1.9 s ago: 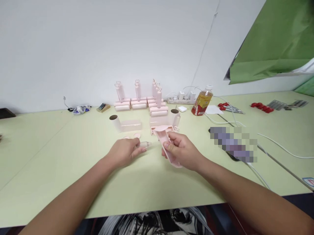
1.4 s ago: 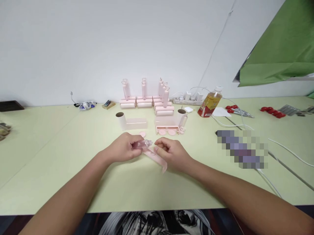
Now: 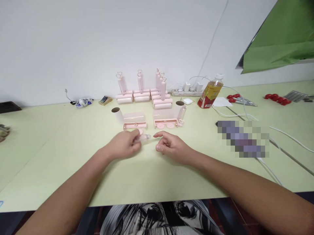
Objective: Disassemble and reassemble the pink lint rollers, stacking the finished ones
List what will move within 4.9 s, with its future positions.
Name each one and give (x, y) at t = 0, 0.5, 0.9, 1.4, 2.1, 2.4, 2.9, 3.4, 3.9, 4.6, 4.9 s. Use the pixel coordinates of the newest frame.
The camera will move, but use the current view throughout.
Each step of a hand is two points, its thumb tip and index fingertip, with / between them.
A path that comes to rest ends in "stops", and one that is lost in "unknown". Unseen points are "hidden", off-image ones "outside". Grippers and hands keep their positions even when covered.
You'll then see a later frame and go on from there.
clear roller handle: (142, 138) (156, 143) (158, 143) (166, 151) (168, 140) (164, 144) (158, 138) (157, 137) (157, 140) (155, 143) (133, 136)
pink hanging loop plug: hidden hidden (142, 145) (147, 150) (132, 136) (132, 134) (143, 142) (132, 139) (118, 130) stops
left hand: (138, 144)/(135, 144) (146, 146)/(141, 147) (144, 145)/(139, 149) (149, 153)/(142, 154) (136, 137)/(131, 138) (136, 134)/(133, 135) (150, 149)/(149, 145) (136, 144)/(131, 143) (122, 134)/(119, 133) (140, 134)/(140, 129) (134, 132)/(131, 131)
right hand: (155, 147)/(153, 140) (158, 145)/(156, 141) (160, 151)/(154, 141) (158, 159)/(150, 154) (160, 144)/(156, 136) (157, 150)/(152, 141) (154, 150)/(160, 150) (155, 148)/(160, 149) (155, 151)/(160, 151) (154, 155)/(154, 150) (154, 155)/(149, 145)

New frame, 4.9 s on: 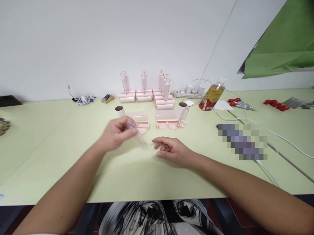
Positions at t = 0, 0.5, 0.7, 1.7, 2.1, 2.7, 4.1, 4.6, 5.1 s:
clear roller handle: (136, 134) (113, 118) (117, 119) stops
white adhesive roll: (181, 110) (181, 110) (181, 110) (181, 110) (181, 110) (181, 110) (146, 140) (147, 141) (149, 143)
pink round end cap: (163, 126) (163, 126) (163, 126) (163, 126) (163, 126) (163, 126) hidden hidden (167, 135)
left hand: (138, 130)/(135, 129) (119, 118)/(113, 119) (122, 118)/(115, 119) (157, 153)/(146, 153) (156, 153)/(148, 153) (155, 153)/(152, 153) (153, 148)/(150, 135) (154, 149)/(150, 145) (155, 152)/(151, 148)
right hand: (156, 154)/(151, 144) (157, 154)/(153, 149) (157, 155)/(153, 150) (156, 154)/(153, 152) (157, 152)/(153, 151) (185, 109)/(186, 101) (158, 138)/(157, 134) (161, 138)/(159, 131) (165, 138)/(163, 134)

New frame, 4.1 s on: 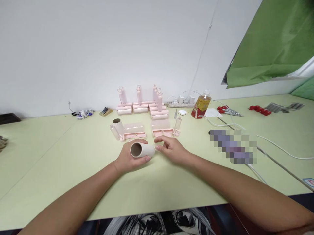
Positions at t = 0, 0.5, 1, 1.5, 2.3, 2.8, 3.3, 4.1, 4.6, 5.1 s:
white adhesive roll: (143, 150) (144, 151) (146, 153) (151, 153) (154, 151) (156, 153) (156, 153) (152, 149) (153, 147) (155, 150)
pink round end cap: hidden hidden (163, 144) (165, 142) (154, 146) (155, 147) (156, 146) (158, 145) hidden hidden
pink round end cap: (168, 135) hidden hidden hidden hidden hidden hidden hidden hidden (162, 141)
left hand: (150, 157)/(147, 145) (151, 158)/(147, 155) (152, 162)/(148, 158) (157, 164)/(149, 159) (163, 161)/(157, 156) (163, 161)/(155, 158) (162, 162)/(155, 158) (157, 159)/(149, 149) (152, 155)/(145, 137) (157, 159)/(154, 141)
right hand: (155, 147)/(154, 144) (158, 147)/(156, 140) (161, 147)/(160, 143) (163, 143)/(164, 143) (157, 153)/(148, 146) (158, 156)/(151, 141) (158, 163)/(150, 143) (166, 144)/(162, 139) (167, 146)/(166, 148) (163, 146)/(163, 144)

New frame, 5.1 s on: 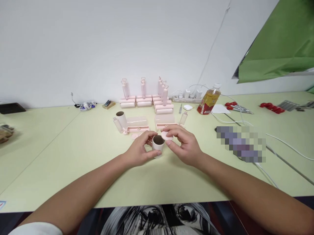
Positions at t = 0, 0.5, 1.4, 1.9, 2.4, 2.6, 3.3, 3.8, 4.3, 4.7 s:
white adhesive roll: (158, 145) (158, 145) (158, 145) (145, 136) (154, 143) (155, 147) (158, 147) (153, 147) (156, 146) (156, 145)
pink round end cap: (167, 136) (158, 138) (158, 139) hidden hidden hidden hidden hidden hidden hidden
pink roller frame: (167, 126) (167, 126) (166, 126) (164, 136) (164, 157) (165, 156) (165, 155) (159, 151) (163, 150) (164, 145)
left hand: (161, 153)/(158, 136) (162, 152)/(158, 134) (159, 153)/(159, 135) (146, 136)/(141, 120) (157, 143)/(152, 128) (159, 147)/(156, 133) (161, 150)/(159, 132) (149, 157)/(163, 140) (157, 153)/(164, 139) (157, 153)/(163, 142)
right hand: (168, 141)/(168, 139) (161, 145)/(154, 139) (178, 132)/(175, 126) (177, 133)/(174, 132) (168, 141)/(171, 142) (167, 140)/(168, 140) (167, 137)/(170, 142) (163, 140)/(163, 143) (162, 148)/(167, 145) (159, 149)/(166, 145)

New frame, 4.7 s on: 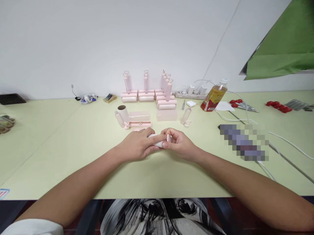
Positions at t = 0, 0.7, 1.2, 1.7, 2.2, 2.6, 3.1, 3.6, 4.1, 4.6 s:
white adhesive roll: (158, 140) (157, 138) (157, 138) (157, 137) (154, 135) (151, 133) stops
pink roller frame: (166, 141) (164, 139) (164, 138) (164, 138) (159, 138) (156, 139) (157, 139) (157, 140) stops
clear roller handle: (186, 116) (186, 116) (186, 116) (186, 116) (186, 116) (186, 114) (187, 111) (184, 111) (180, 108) hidden
left hand: (158, 148)/(165, 138) (159, 146)/(160, 130) (159, 145)/(160, 129) (159, 145)/(160, 129) (158, 140)/(156, 126) (157, 137)/(155, 127) (157, 137)/(155, 129) (156, 137)/(155, 130) (156, 138)/(154, 130) (155, 135)/(154, 128)
right hand: (161, 145)/(168, 141) (163, 141)/(161, 134) (163, 141)/(160, 133) (163, 142)/(160, 133) (168, 132)/(165, 123) (181, 118)/(183, 110) (177, 118)/(183, 112) (179, 120)/(184, 114) (179, 117)/(181, 109) (181, 113)/(181, 113)

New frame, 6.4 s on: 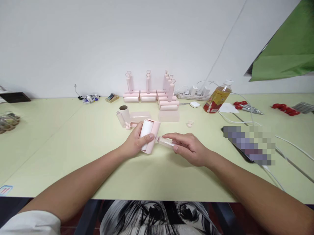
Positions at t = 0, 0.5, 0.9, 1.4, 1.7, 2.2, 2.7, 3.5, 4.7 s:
white adhesive roll: (146, 134) (148, 135) (147, 129) (134, 137) (128, 142) (128, 142) (123, 142) (140, 119) (157, 102)
pink roller frame: (153, 137) (155, 139) (153, 133) (144, 130) (138, 136) (136, 136) (131, 137) (150, 114) (163, 106)
clear roller handle: (168, 142) (169, 146) (165, 138) (158, 143) (156, 152) (156, 148) (155, 151) hidden (174, 118)
pink hanging loop plug: (190, 124) (190, 124) (190, 124) (189, 124) (188, 124) (165, 148) (161, 152) (175, 137) (185, 128)
translucent roller cover: (169, 116) (169, 116) (169, 116) (169, 116) (169, 116) (169, 116) (169, 116) (169, 116) (152, 89)
left hand: (155, 134)/(152, 128) (157, 138)/(155, 131) (154, 131)/(148, 120) (151, 147)/(159, 144) (154, 154)/(152, 155) (155, 149)/(152, 150) (151, 149)/(150, 151) (166, 136)/(169, 133) (148, 97)/(150, 84)
right hand: (173, 146)/(163, 139) (173, 151)/(164, 142) (169, 140)/(166, 134) (171, 130)/(173, 131) (186, 125)/(184, 125) (164, 150)/(167, 149) (161, 153)/(167, 160) (166, 138)/(173, 144) (181, 128)/(177, 130)

